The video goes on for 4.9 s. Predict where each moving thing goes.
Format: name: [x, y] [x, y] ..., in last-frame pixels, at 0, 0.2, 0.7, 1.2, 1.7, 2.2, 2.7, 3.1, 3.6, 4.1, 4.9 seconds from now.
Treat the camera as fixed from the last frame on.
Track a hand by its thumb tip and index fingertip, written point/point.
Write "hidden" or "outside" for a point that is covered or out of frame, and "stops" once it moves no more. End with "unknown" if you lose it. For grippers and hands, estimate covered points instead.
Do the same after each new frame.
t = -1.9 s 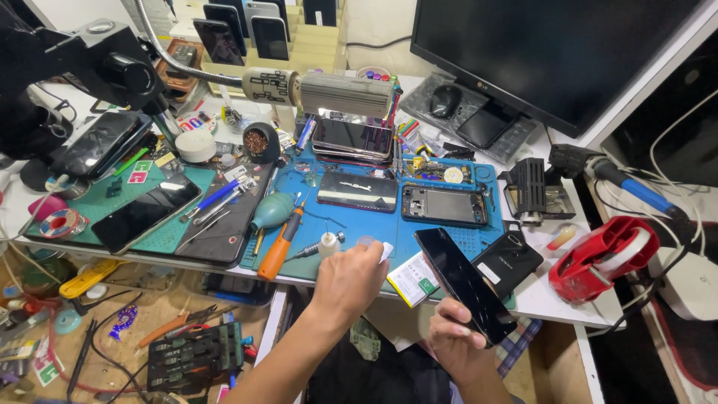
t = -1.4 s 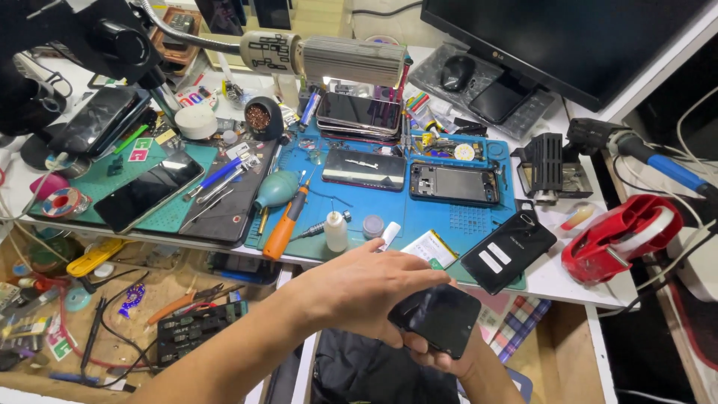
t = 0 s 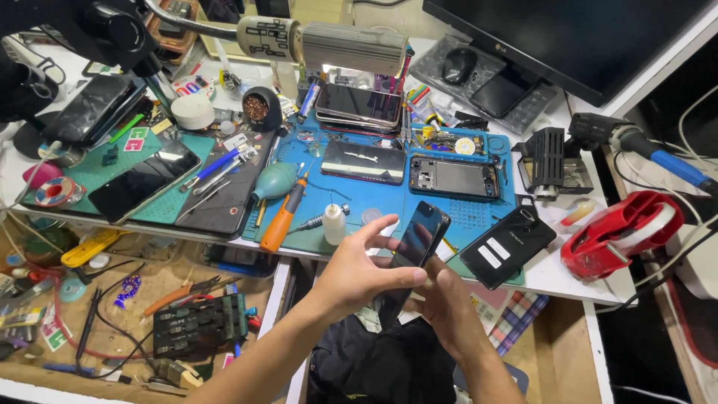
black smartphone with cracked screen: [412, 260] [415, 274] [410, 280] [407, 280] [410, 281] [411, 280] [411, 280] [412, 275] [417, 269] [419, 271] [425, 265]
left hand: [422, 277]/[397, 216] [424, 291]/[404, 237] [416, 293]/[416, 258] [412, 294]/[409, 258] [410, 296]/[401, 253] [412, 298]/[400, 252] [413, 298]/[399, 253] [412, 298]/[401, 252] [413, 297]/[408, 252] [416, 301]/[405, 244] [420, 295]/[410, 231]
right hand: [441, 268]/[406, 234] [427, 277]/[406, 253] [418, 276]/[398, 259] [414, 280]/[394, 263] [416, 283]/[395, 264] [415, 286]/[393, 268] [413, 285]/[390, 260] [417, 288]/[393, 262] [423, 286]/[405, 252] [428, 292]/[412, 251] [431, 285]/[413, 245]

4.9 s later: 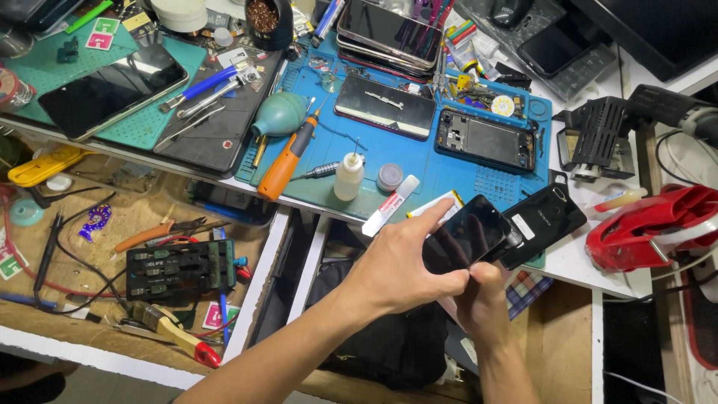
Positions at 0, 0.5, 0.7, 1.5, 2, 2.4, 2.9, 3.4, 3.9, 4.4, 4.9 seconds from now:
black smartphone with cracked screen: [463, 240] [478, 243] [474, 238] [483, 237] [500, 244] [507, 247] [503, 249] [496, 251] [501, 254] [502, 257] [524, 260]
thin metal pry tool with red label: [390, 205] [390, 205] [390, 205] [390, 205] [402, 196] [403, 199] [375, 265] [454, 310] [461, 315] [460, 316] [430, 296]
left hand: [461, 277]/[451, 197] [429, 263]/[425, 198] [420, 270]/[424, 242] [360, 222]/[366, 206] [373, 212]/[384, 213] [371, 214]/[384, 211] [417, 275]/[418, 262] [450, 323]/[457, 304] [457, 328]/[459, 313] [454, 325]/[460, 309] [429, 311]/[431, 298]
right hand: [465, 263]/[446, 213] [499, 258]/[459, 225] [503, 257]/[473, 220] [497, 255]/[475, 215] [510, 264]/[491, 220] [525, 268]/[503, 222] [522, 274]/[501, 224] [511, 279]/[489, 225] [515, 284]/[498, 227] [515, 289]/[515, 228] [531, 286]/[516, 231]

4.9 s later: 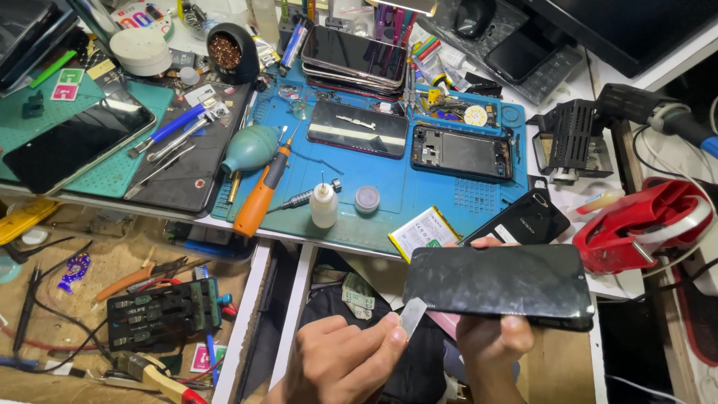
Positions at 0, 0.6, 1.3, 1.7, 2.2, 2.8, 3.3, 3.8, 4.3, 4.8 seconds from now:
black smartphone with cracked screen: [497, 284] [478, 287] [480, 276] [476, 284] [444, 285] [468, 288] [466, 295] [471, 272] [467, 293] [444, 317]
thin metal pry tool with red label: [399, 334] [429, 353] [396, 355] [425, 347] [391, 350] [397, 351] [408, 339] [317, 349] [376, 354] [366, 339]
left hand: [401, 350]/[402, 336] [425, 360]/[429, 345] [393, 363]/[392, 353] [422, 355]/[427, 339] [397, 346]/[394, 337] [386, 360]/[399, 353] [405, 348]/[406, 332] [318, 364]/[312, 347] [368, 351]/[367, 352] [361, 351]/[362, 340]
right hand: [504, 313]/[489, 252] [490, 322]/[489, 255] [487, 304]/[465, 246] [485, 312]/[475, 255] [444, 308]/[438, 258] [447, 309]/[468, 257] [455, 321]/[477, 261] [484, 293]/[467, 248] [445, 314]/[469, 254] [464, 320]/[468, 295]

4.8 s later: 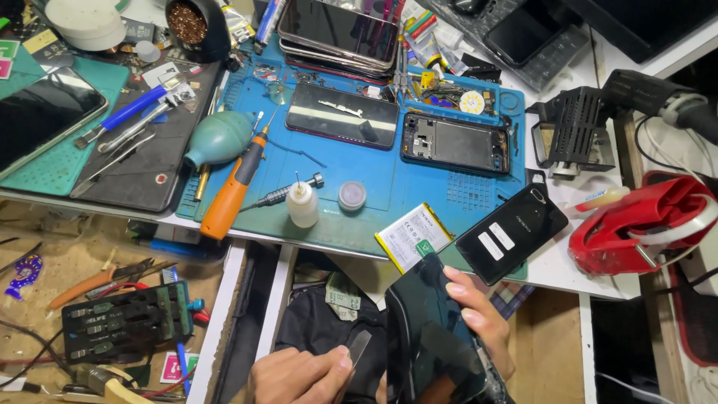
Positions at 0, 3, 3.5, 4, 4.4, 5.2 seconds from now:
black smartphone with cracked screen: [438, 339] [455, 313] [457, 314] [447, 305] [441, 308] [433, 312]
thin metal pry tool with red label: [350, 362] hidden hidden [407, 371] [392, 371] [379, 366]
right hand: [460, 343]/[465, 315] [481, 363]/[453, 262] [482, 370]/[458, 266] [454, 338]/[453, 261] [446, 345]/[442, 270] [427, 343]/[440, 273]

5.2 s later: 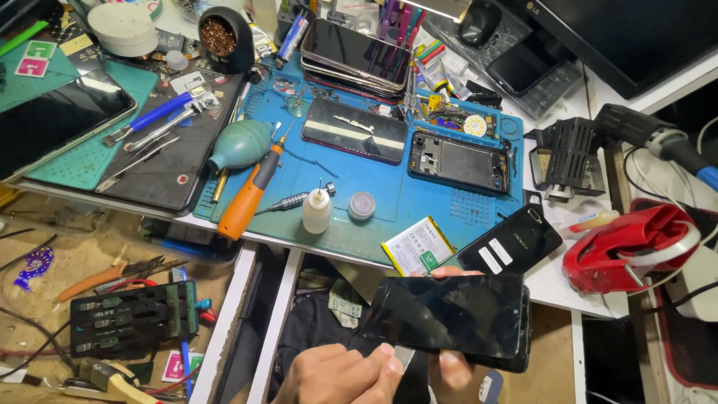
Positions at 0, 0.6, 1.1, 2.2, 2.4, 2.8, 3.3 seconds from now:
black smartphone with cracked screen: [447, 318] [446, 318] [443, 277] [415, 220] stops
thin metal pry tool with red label: [396, 366] [387, 359] [353, 361] [364, 277] [368, 273] [366, 271] [362, 277]
left hand: [394, 367]/[390, 364] [384, 366]/[387, 353] [370, 345]/[372, 322] [367, 277]/[372, 261] [363, 276]/[371, 261] [362, 276]/[371, 261] [358, 286]/[367, 271]
right hand: [442, 345]/[453, 282] [434, 333]/[464, 275] [436, 304]/[436, 289] [391, 239]/[413, 201] [390, 240]/[412, 203] stops

